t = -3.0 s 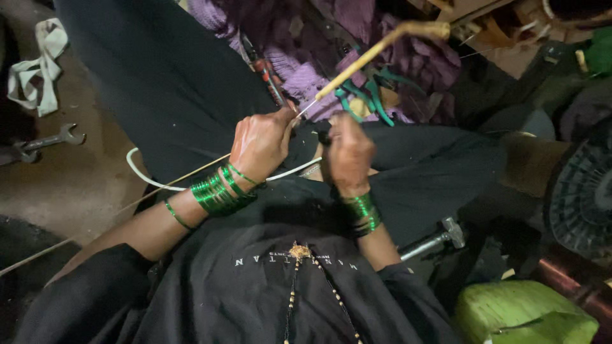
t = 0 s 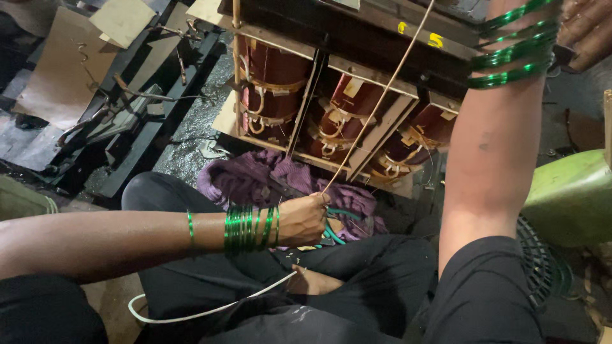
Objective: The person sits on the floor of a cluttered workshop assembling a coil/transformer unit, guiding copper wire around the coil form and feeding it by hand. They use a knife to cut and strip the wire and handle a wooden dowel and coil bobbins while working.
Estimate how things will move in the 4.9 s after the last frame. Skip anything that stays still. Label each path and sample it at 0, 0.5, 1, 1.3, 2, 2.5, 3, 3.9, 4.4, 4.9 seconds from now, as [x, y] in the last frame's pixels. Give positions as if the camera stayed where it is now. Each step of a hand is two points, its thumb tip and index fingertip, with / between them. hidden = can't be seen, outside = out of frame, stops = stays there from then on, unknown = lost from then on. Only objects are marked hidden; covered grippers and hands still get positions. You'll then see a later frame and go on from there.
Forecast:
bent yellow insulating sleeve: hidden hidden hidden [319, 201] [302, 212] [136, 249] [80, 316] [127, 307] [221, 212] [334, 137]
long thin copper wire: [382, 96] [399, 92] [373, 107] [365, 151] [408, 155] [283, 200] [238, 206] [266, 193] [291, 146] [368, 146]
left hand: [307, 232]/[296, 225] [311, 231]/[295, 228] [307, 234]/[294, 227] [302, 247]/[310, 233] [302, 220]/[306, 208] [112, 267]/[130, 248] [66, 320]/[68, 304] [119, 321]/[119, 310] [219, 218]/[218, 214] [328, 146]/[321, 142]

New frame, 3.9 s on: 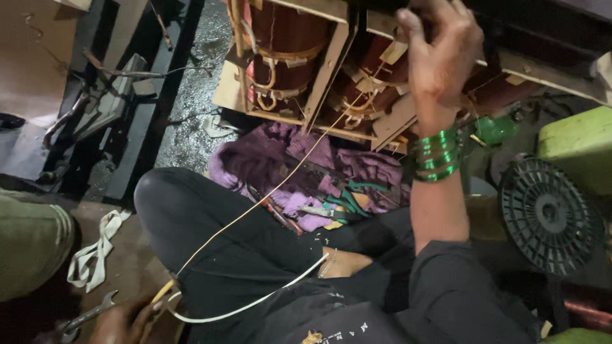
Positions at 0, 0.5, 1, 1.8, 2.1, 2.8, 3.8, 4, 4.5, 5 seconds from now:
bent yellow insulating sleeve: [163, 291] [241, 204] [355, 99] [365, 138] [361, 146] [361, 150] [361, 156] [358, 155] [341, 144] [350, 134]
long thin copper wire: [287, 179] [310, 120] [397, 107] [399, 126] [253, 138] [258, 146] hidden hidden hidden hidden
left hand: [158, 305]/[155, 294] [240, 210]/[238, 205] [350, 110]/[340, 105] [305, 104]/[291, 92] [303, 116]/[296, 113] [303, 120]/[297, 116] [308, 130]/[296, 118] [305, 130]/[297, 125] [304, 132]/[299, 124] [310, 134]/[307, 114]

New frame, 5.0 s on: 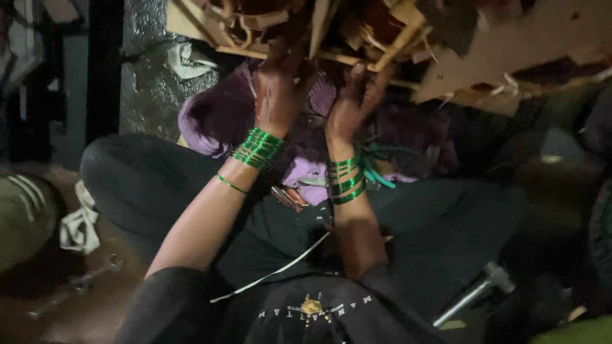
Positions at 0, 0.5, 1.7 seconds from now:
bent yellow insulating sleeve: [377, 65] [387, 55] [408, 53]
long thin copper wire: hidden [275, 64] [315, 54]
left hand: [314, 66]/[308, 33] [317, 60]/[309, 23] [325, 53]/[323, 31]
right hand: [361, 67]/[381, 51] [370, 60]/[404, 36] [393, 60]/[422, 42]

